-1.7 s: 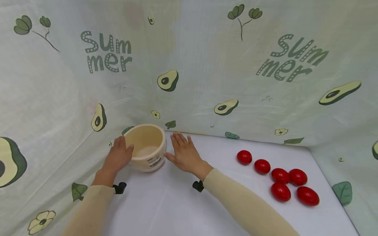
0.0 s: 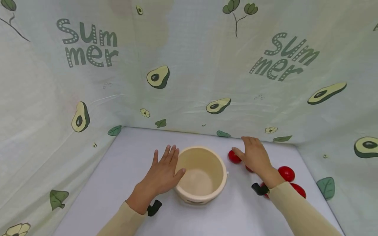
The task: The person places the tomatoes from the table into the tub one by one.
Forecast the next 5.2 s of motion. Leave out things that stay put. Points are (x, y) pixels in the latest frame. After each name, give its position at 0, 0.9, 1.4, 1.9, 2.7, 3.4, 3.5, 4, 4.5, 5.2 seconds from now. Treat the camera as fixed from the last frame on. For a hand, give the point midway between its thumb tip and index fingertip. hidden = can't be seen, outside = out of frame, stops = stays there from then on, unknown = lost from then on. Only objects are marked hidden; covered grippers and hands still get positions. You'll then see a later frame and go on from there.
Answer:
red tomato: (235, 156) (232, 150) (209, 152) (194, 172) (194, 175) (210, 181) stops
red tomato: (249, 168) (249, 168) (249, 168) (249, 168) (249, 168) (249, 168) (249, 168) (249, 168) (251, 163) (245, 155)
right hand: (239, 147) (237, 152) (212, 154) (195, 174) (193, 179) (193, 175) (197, 170) (258, 157) (257, 167) (251, 160)

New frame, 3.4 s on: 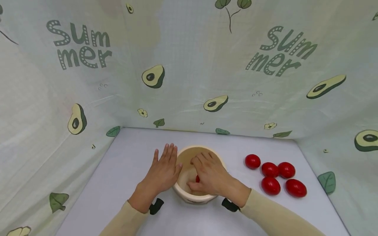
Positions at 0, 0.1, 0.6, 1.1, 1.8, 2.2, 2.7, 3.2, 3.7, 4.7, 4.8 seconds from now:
red tomato: (252, 161) (252, 161) (252, 161) (249, 161) (243, 154) (235, 145) (200, 159) (200, 161) (205, 174) stops
right hand: (191, 175) (195, 170) (257, 155) (257, 165) (250, 158) (242, 148) (204, 161) (203, 163) (203, 164) (274, 177) (281, 183)

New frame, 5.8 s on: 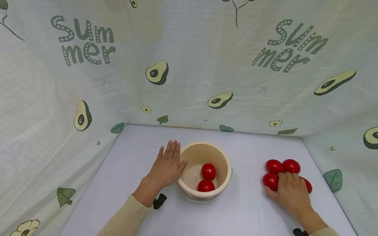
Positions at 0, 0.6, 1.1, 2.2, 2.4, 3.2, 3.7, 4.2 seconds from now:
red tomato: (270, 181) (245, 160) (211, 151) (196, 161) (195, 162) (190, 183) stops
right hand: (277, 188) (251, 162) (218, 152) (202, 164) (202, 164) (201, 166) (212, 154) (275, 155)

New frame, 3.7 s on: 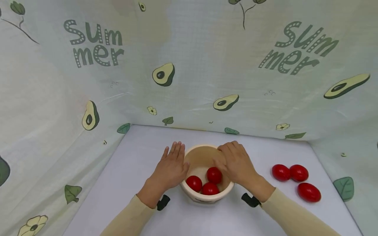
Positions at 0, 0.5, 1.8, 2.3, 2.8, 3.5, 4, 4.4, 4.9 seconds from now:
red tomato: (281, 172) (281, 172) (256, 157) (233, 145) (207, 158) (200, 169) stops
right hand: (217, 156) (281, 159) (263, 160) (239, 147) (211, 160) (207, 161) (215, 156) (243, 154) (286, 164)

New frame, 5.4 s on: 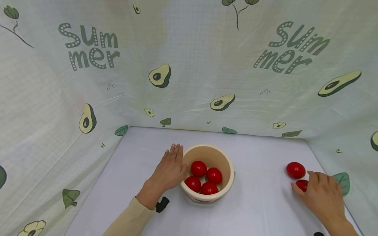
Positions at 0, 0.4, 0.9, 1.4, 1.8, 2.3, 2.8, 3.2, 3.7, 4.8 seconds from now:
oval red tomato: (303, 186) (305, 188) (301, 189) (274, 182) (255, 167) (234, 152) (215, 167) (207, 178) stops
right hand: (309, 185) (315, 197) (311, 199) (281, 187) (262, 170) (239, 154) (219, 168) (217, 167) (220, 164) (291, 163)

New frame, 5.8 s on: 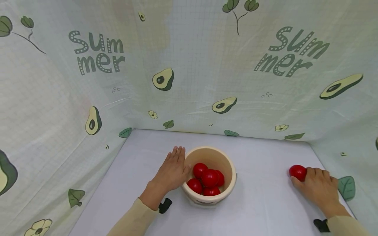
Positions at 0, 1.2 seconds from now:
red tomato: (298, 173) (229, 149)
right hand: (308, 180) (234, 152)

